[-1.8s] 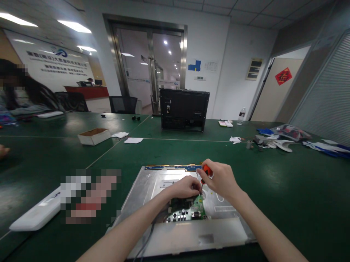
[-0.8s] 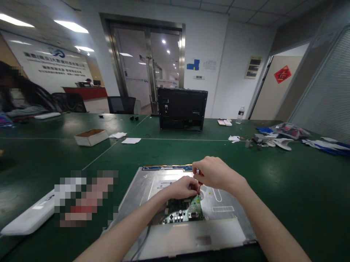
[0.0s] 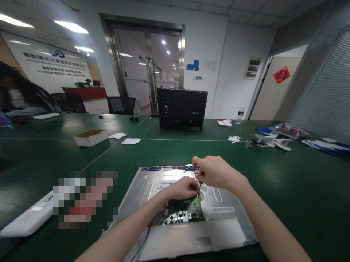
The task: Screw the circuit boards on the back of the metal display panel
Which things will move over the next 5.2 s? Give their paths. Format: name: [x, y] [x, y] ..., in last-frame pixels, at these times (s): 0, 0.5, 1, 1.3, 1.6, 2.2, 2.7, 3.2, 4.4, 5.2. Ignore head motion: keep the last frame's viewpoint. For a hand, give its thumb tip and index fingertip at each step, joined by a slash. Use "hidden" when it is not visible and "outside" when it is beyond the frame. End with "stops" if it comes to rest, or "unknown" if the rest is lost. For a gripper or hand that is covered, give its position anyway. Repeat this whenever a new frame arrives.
left hand: [194, 195]/[198, 197] [194, 195]/[198, 197] [194, 195]/[198, 197] [194, 195]/[198, 196] [194, 195]/[198, 197] [194, 195]/[198, 197] [194, 195]/[199, 196] [194, 195]/[198, 196] [189, 184]/[198, 183] [192, 185]/[198, 184]

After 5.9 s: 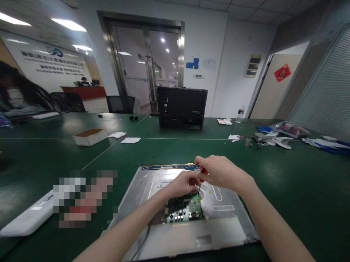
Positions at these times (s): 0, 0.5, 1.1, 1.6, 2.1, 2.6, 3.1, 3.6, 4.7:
left hand: [195, 190]/[200, 187] [193, 186]/[201, 185] [193, 189]/[199, 188] [195, 195]/[198, 196] stops

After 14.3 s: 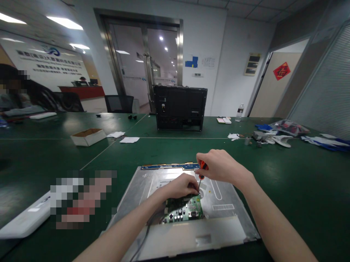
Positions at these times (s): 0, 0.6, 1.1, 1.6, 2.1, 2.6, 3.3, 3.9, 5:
left hand: [197, 194]/[199, 196] [197, 195]/[200, 195] [197, 195]/[199, 195] [195, 194]/[200, 196] [196, 194]/[200, 196] [196, 194]/[199, 196] [196, 194]/[199, 196] [196, 194]/[200, 196] [187, 174]/[188, 176]
right hand: [198, 172]/[201, 166] [198, 172]/[202, 166] [198, 174]/[200, 169] [200, 175]/[200, 170] [202, 174]/[197, 170] [198, 173]/[197, 169] [198, 173]/[197, 169] [202, 174]/[199, 169] [205, 169]/[204, 165]

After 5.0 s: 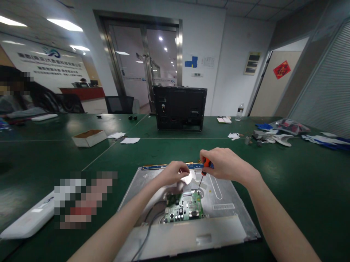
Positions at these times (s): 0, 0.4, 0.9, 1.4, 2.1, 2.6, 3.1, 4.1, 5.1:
orange and black screwdriver: [205, 169] [206, 168] [212, 165] [231, 186] [224, 189] [224, 197] [222, 197] [215, 201] [207, 197]
left hand: [188, 174]/[189, 176] [170, 183]/[172, 182] [192, 192]/[195, 194] [201, 212]/[204, 216] [210, 240]/[207, 228] [208, 245]/[202, 223] [206, 246]/[201, 221] [206, 243]/[202, 222] [202, 234]/[203, 227]
right hand: [206, 169]/[205, 164] [206, 169]/[206, 164] [212, 167]/[213, 162] [229, 184]/[233, 179] [221, 185]/[227, 187] [220, 186]/[226, 194] [219, 187]/[225, 195] [206, 194]/[210, 189] [200, 197]/[199, 188]

